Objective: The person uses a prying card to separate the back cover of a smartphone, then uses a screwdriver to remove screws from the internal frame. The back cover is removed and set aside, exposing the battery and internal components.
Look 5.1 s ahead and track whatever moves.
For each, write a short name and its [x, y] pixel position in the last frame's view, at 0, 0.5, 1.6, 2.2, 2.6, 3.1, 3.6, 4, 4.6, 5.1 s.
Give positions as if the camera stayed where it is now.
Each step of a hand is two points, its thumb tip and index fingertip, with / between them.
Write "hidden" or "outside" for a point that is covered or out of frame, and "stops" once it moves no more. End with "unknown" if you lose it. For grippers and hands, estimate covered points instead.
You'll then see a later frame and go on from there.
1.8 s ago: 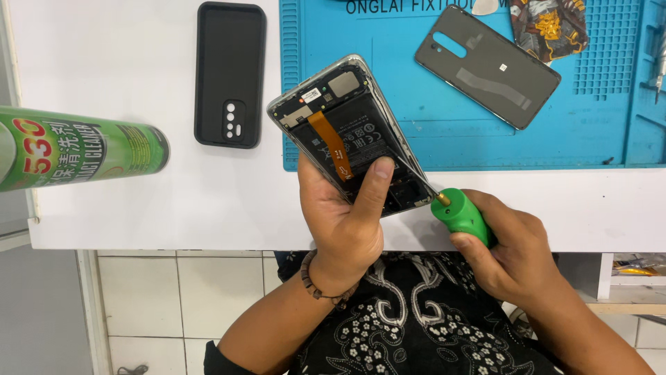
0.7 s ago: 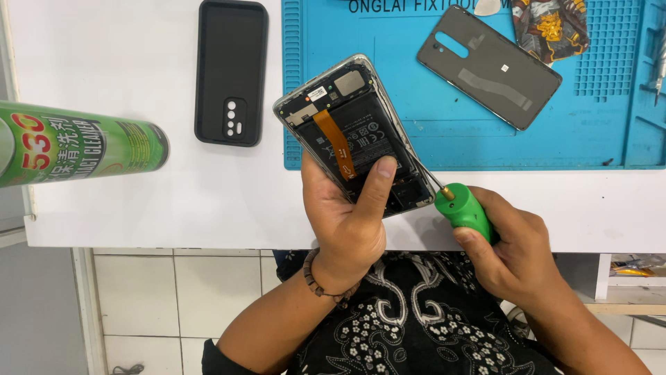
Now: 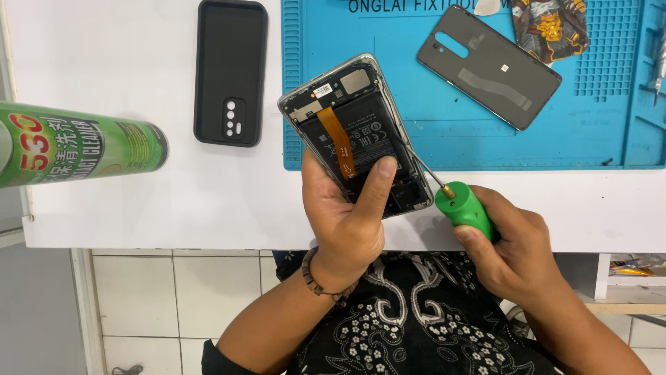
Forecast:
opened smartphone with exposed battery: [357, 140] [360, 143] [367, 153] [380, 159] [383, 161] [386, 164] [391, 167] [391, 171] [387, 175] [395, 186]
green rotary tool with metal shaft: [465, 211] [465, 209] [470, 194] [480, 185] [487, 181] [502, 182] [509, 183] [524, 183] [536, 187] [541, 199]
left hand: [386, 161]/[352, 122] [388, 165]/[357, 126] [392, 175]/[364, 130] [399, 182]/[378, 139] [402, 184]/[383, 141] [400, 186]/[384, 136] [401, 187]/[389, 145] [397, 196]/[388, 164] [388, 203]/[381, 176] [392, 212]/[374, 196]
right hand: [462, 228]/[457, 190] [461, 224]/[457, 187] [467, 210]/[465, 175] [476, 198]/[472, 167] [483, 196]/[483, 164] [496, 198]/[497, 165] [500, 200]/[499, 165] [517, 203]/[519, 168] [530, 203]/[534, 168] [533, 220]/[532, 175]

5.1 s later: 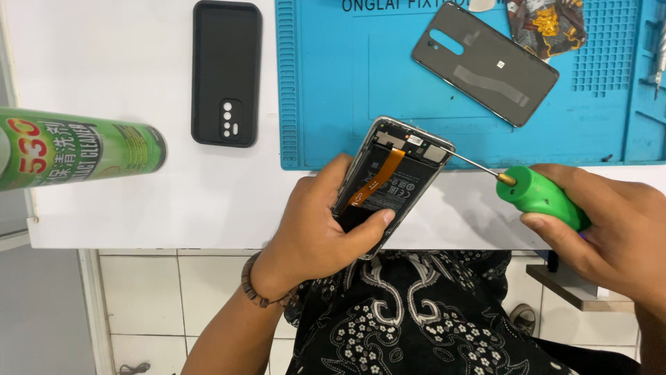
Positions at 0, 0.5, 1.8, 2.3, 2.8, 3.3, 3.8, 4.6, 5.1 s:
opened smartphone with exposed battery: [389, 185] [394, 189] [399, 189] [418, 202] [415, 194] [403, 170] [390, 142] [396, 134] [388, 131]
green rotary tool with metal shaft: [539, 197] [550, 204] [533, 194] [544, 183] [531, 196] [568, 190] [576, 227] [560, 61] outside
phone back cover: [485, 64] [485, 64] [485, 64] [485, 64] [485, 64] [485, 64] [485, 64] [485, 64] [499, 73]
left hand: [386, 211]/[369, 195] [390, 216]/[375, 195] [395, 216]/[377, 195] [404, 233]/[381, 211] [405, 223]/[386, 201] [400, 203]/[382, 179] [410, 149]/[395, 134] [413, 131]/[412, 95] [457, 75]/[519, 23]
right hand: [531, 219]/[530, 173] [543, 224]/[535, 181] [526, 214]/[523, 178] [535, 203]/[537, 166] [525, 217]/[524, 178] [565, 205]/[543, 163] [595, 243]/[542, 194] [540, 94]/[578, 45] [608, 145]/[649, 122]

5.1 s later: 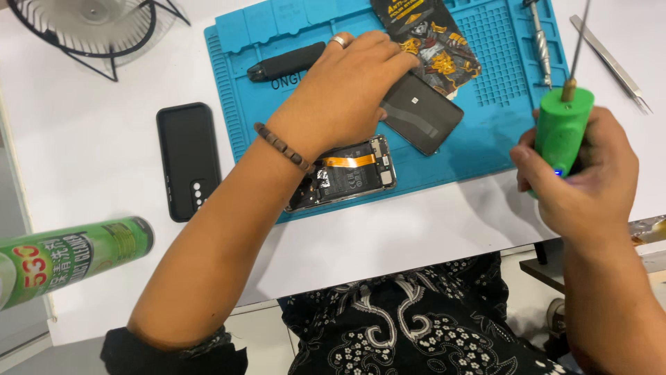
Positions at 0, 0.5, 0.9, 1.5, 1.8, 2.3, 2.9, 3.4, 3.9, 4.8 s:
green rotary tool with metal shaft: [560, 133] [568, 162] [566, 162] [564, 161] [556, 162] [560, 161] [567, 165] [514, 192] [498, 187] [487, 187]
phone back cover: [411, 106] [396, 74] [361, 91] [359, 177] [401, 199] [301, 127] [309, 115] [298, 112] [304, 108] [315, 110]
left hand: [378, 114]/[411, 66] [381, 80]/[368, 74] [348, 107]/[340, 99] [343, 166]/[328, 163] [377, 225]/[376, 230] [336, 147]/[332, 126] [332, 133]/[333, 115] [329, 135]/[338, 130] [336, 131]/[358, 140] [341, 134]/[367, 154]
right hand: [516, 147]/[541, 121] [526, 169]/[548, 145] [525, 170]/[545, 143] [524, 169]/[545, 141] [514, 168]/[536, 145] [518, 168]/[539, 145] [525, 176]/[545, 145] [504, 211]/[507, 172] [489, 204]/[492, 171] [478, 202]/[479, 170]

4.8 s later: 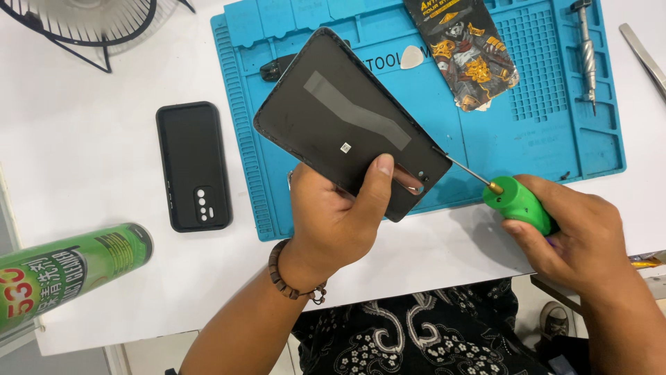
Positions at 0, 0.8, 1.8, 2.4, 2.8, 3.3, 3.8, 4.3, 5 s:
green rotary tool with metal shaft: [519, 206] [535, 212] [618, 119] [522, 197] [497, 206] [478, 196] [474, 187] [481, 179] [543, 192]
phone back cover: [352, 125] [347, 117] [436, 169] [379, 160] [381, 159] [385, 159] [389, 161] [390, 166] [384, 193]
left hand: [387, 157]/[409, 178] [367, 147]/[393, 141] [340, 185]/[412, 113] [385, 154]/[392, 127] [385, 152]/[388, 146] [389, 156]/[392, 157] [393, 158]/[396, 149] [393, 159]/[397, 150] [392, 188]/[397, 182]
right hand: [509, 222]/[510, 187] [530, 227]/[522, 194] [526, 157]/[557, 112] [513, 215]/[518, 174] [490, 221]/[496, 186] [475, 209]/[478, 175] [471, 199]/[476, 167] [479, 191]/[483, 159] [536, 214]/[529, 166]

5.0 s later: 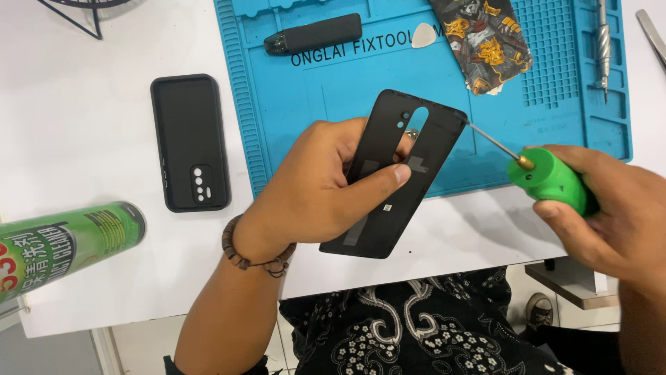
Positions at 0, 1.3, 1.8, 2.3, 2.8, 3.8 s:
opened smartphone with exposed battery: [301, 178] [301, 178] [301, 178] [301, 178] [301, 178] [356, 186]
green rotary tool with metal shaft: [551, 181] [561, 176] [547, 173] [622, 129] [588, 129] [615, 149]
phone back cover: [393, 175] [384, 202] [388, 200] [272, 87] [328, 25] outside
left hand: [403, 170]/[407, 164] [400, 198]/[412, 187] [402, 198]/[416, 186] [255, 66]/[254, 55] [305, 21]/outside outside
right hand: [541, 204]/[535, 155] [546, 204]/[540, 152] [535, 195]/[531, 147] [597, 141]/[631, 101] [569, 134]/[608, 99] [376, 208]/[354, 141]

